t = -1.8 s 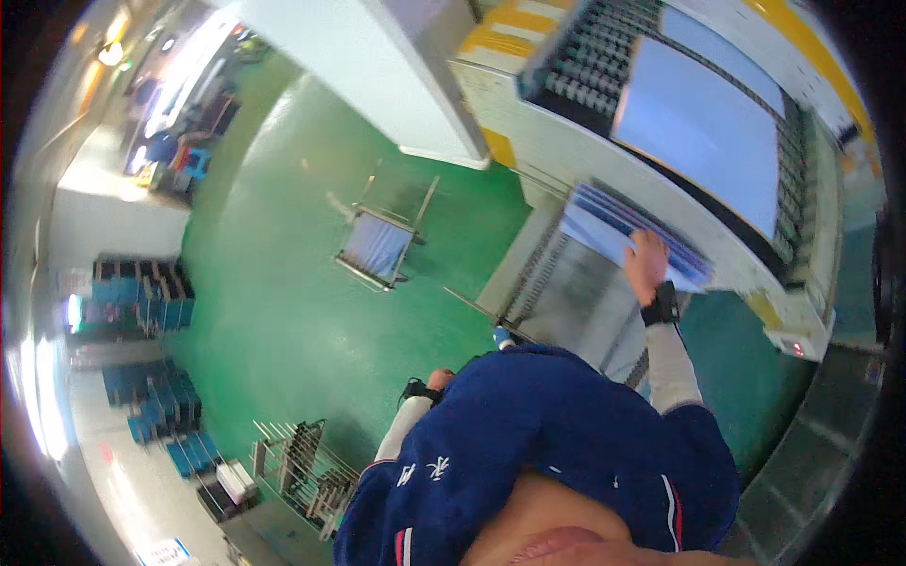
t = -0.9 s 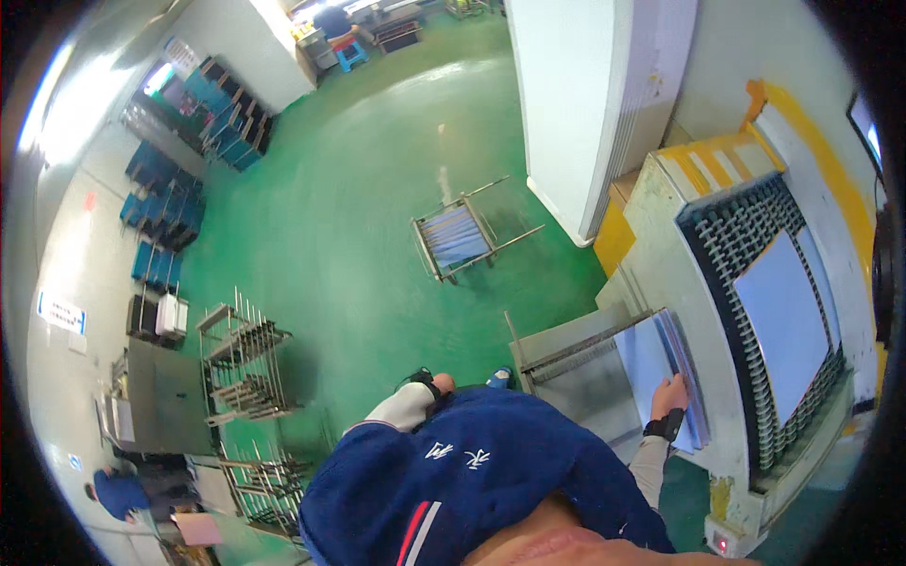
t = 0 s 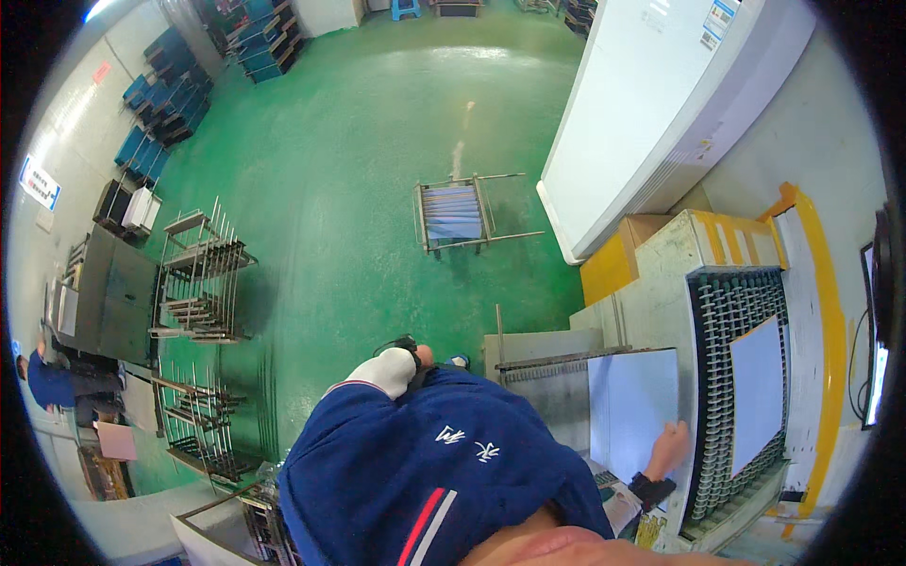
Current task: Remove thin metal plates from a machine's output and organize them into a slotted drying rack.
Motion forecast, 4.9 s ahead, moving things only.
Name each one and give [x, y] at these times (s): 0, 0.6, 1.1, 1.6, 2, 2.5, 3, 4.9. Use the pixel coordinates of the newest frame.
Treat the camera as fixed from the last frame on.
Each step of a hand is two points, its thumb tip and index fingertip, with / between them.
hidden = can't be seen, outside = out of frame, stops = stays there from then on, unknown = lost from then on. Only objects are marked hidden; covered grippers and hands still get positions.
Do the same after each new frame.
thin light-blue metal plate: [636, 410] [675, 411] [728, 412] [747, 429] [759, 433] [770, 432] [805, 398] [805, 398]
left hand: [422, 367]/[420, 364] [433, 366]/[429, 364] [421, 360]/[420, 355] [415, 355]/[412, 352] [414, 353]/[409, 351] [410, 351]/[408, 348] [405, 352]/[403, 350] [420, 361]/[416, 358]
right hand: [670, 428]/[675, 432] [657, 469]/[666, 465] [666, 452]/[664, 444] [669, 449]/[663, 441] [677, 445]/[672, 439] [685, 443]/[678, 439] [649, 418]/[651, 420] [628, 418]/[634, 419]

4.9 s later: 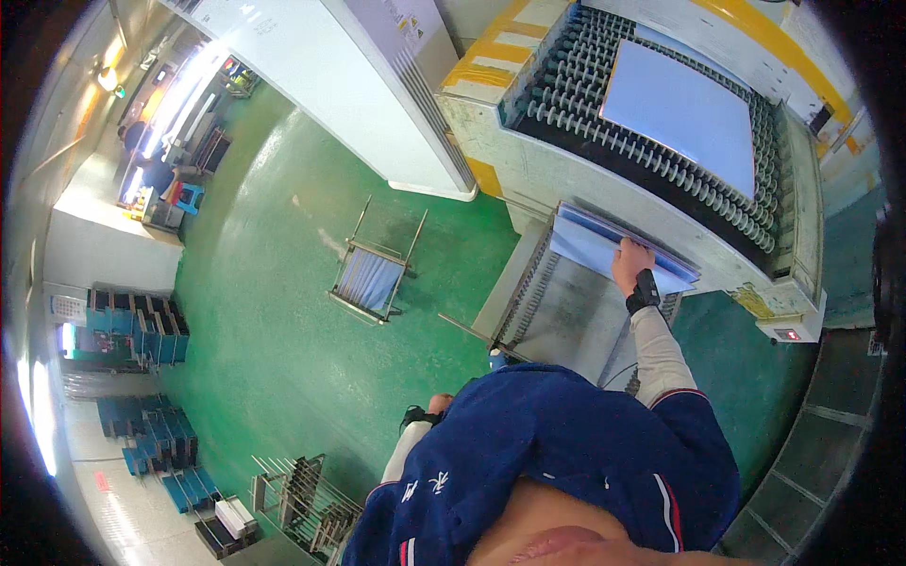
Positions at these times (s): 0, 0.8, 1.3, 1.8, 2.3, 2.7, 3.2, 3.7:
thin light-blue metal plate: [606, 252] [606, 252] [606, 252] [605, 252] [617, 254] [640, 207] [682, 163] [673, 138]
left hand: [457, 398]/[453, 399] [457, 399]/[453, 400] [458, 401]/[453, 401] [455, 401]/[453, 400] [457, 395]/[453, 395] [436, 413]/[440, 397] [434, 429]/[440, 395] [349, 401]/[377, 358]
right hand: [619, 253]/[625, 248] [619, 253]/[625, 247] [619, 252]/[625, 247] [621, 250]/[626, 244] [630, 250]/[635, 246] [706, 222]/[709, 217] [720, 226]/[715, 222] [701, 202]/[692, 205]

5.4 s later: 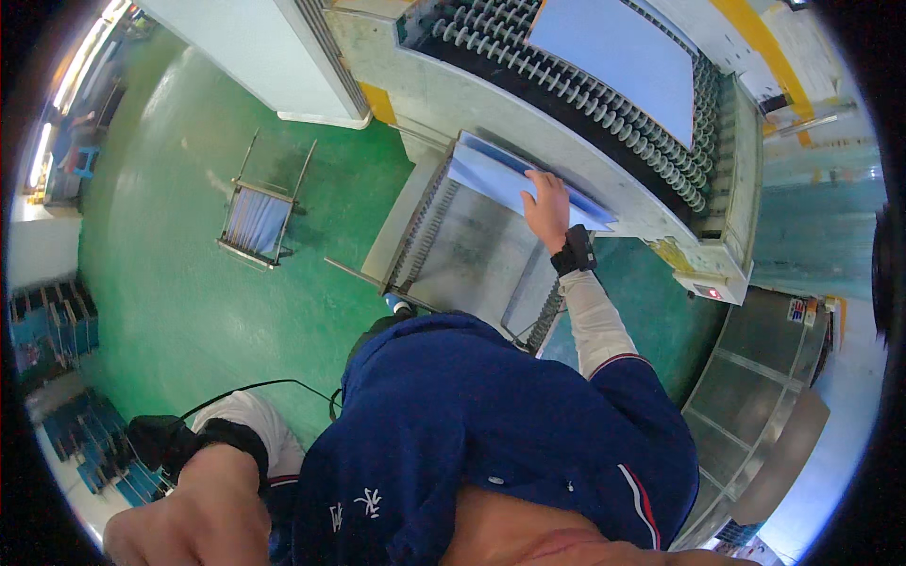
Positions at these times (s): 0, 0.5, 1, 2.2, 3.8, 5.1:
thin light-blue metal plate: [512, 184] [518, 186] [569, 180] [615, 127] [624, 24] [624, 24]
thin light-blue metal plate: hidden hidden hidden [551, 213] [539, 186] [514, 184]
right hand: [526, 191]/[531, 173] [524, 180]/[532, 181] [600, 171]/[605, 173] [609, 190]/[604, 187] [536, 180]/[542, 182] [621, 160]/[632, 147]

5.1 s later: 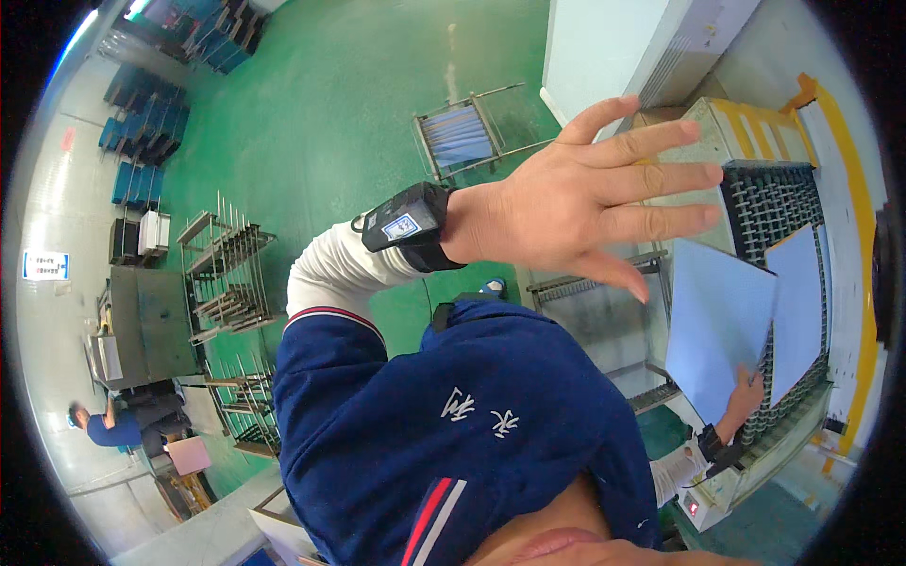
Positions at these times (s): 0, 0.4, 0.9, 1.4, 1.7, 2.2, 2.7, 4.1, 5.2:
thin light-blue metal plate: [719, 325] [772, 334] [770, 355] [761, 350] [759, 343] [755, 344] [763, 340] [808, 290] [808, 290]
left hand: [634, 292]/[709, 218] [625, 269]/[598, 245] [629, 243]/[704, 227] [603, 195]/[574, 193] [622, 207]/[663, 203] [646, 269]/[722, 216] [651, 269]/[684, 229] [575, 312]/[568, 295] [473, 266]/[462, 269]
right hand: [741, 369]/[751, 367] [733, 404]/[751, 399] [731, 406]/[733, 400] [724, 399]/[725, 393] [718, 386]/[721, 383] [727, 388]/[727, 381] [734, 379]/[731, 374] [651, 356]/[647, 358] [616, 427]/[610, 433]

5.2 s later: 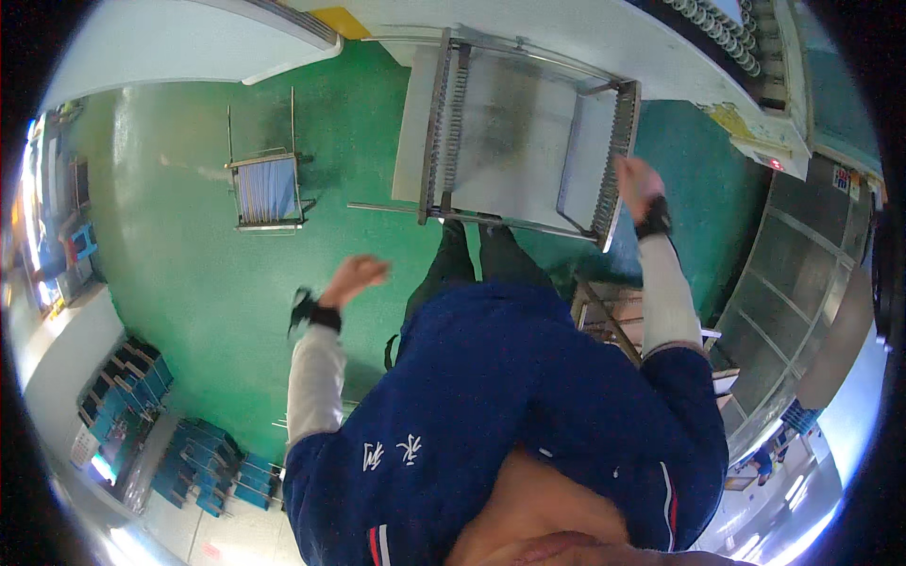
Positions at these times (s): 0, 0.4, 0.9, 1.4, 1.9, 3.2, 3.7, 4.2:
slotted metal rack: [524, 139] [525, 131] [502, 156] [495, 162] [495, 161] [496, 160] [503, 162] [507, 140]
left hand: [379, 260]/[380, 269] [493, 228]/[483, 242] [493, 243]/[489, 252] [482, 244]/[482, 256] [485, 240]/[485, 250] [488, 237]/[487, 246] [236, 459]/[235, 456] [275, 420]/[272, 418]
right hand: [638, 173]/[641, 181] [531, 42]/[544, 38] [521, 53]/[533, 53] [517, 60]/[527, 60] [516, 55]/[523, 57] [515, 64]/[510, 59] [489, 231]/[498, 234] [502, 208]/[513, 206]

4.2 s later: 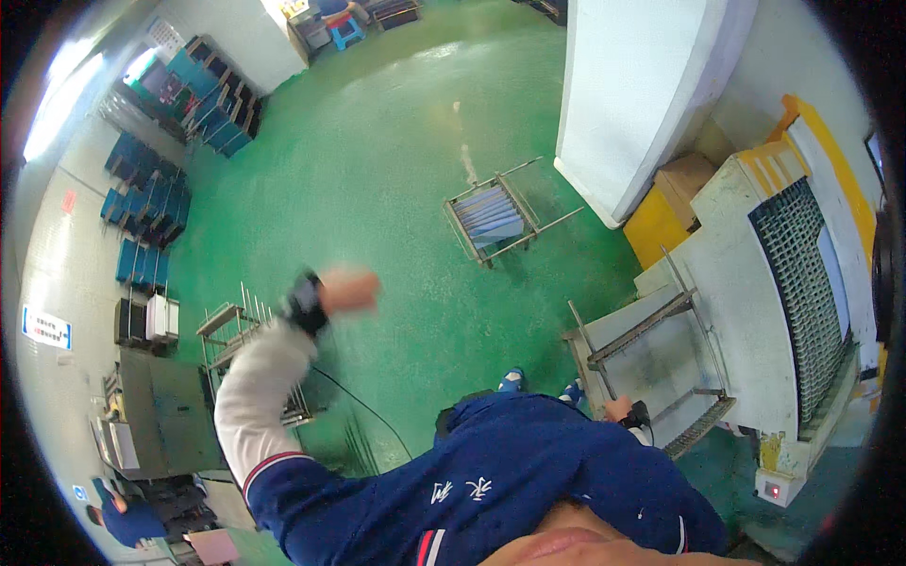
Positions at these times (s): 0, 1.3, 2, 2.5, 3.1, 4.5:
slotted metal rack: [657, 371] [657, 364] [656, 373] [660, 364] [657, 372] [389, 326]
left hand: [358, 297]/[354, 293] [413, 265]/[421, 232] [420, 307]/[419, 282] [572, 327]/[572, 312] [640, 340]/[628, 333] [337, 358]/[332, 359]
right hand: [607, 405]/[611, 411] [610, 404]/[614, 404] [610, 405]/[614, 410] [648, 425]/[651, 427] [665, 445]/[674, 450] [488, 282]/[497, 279]

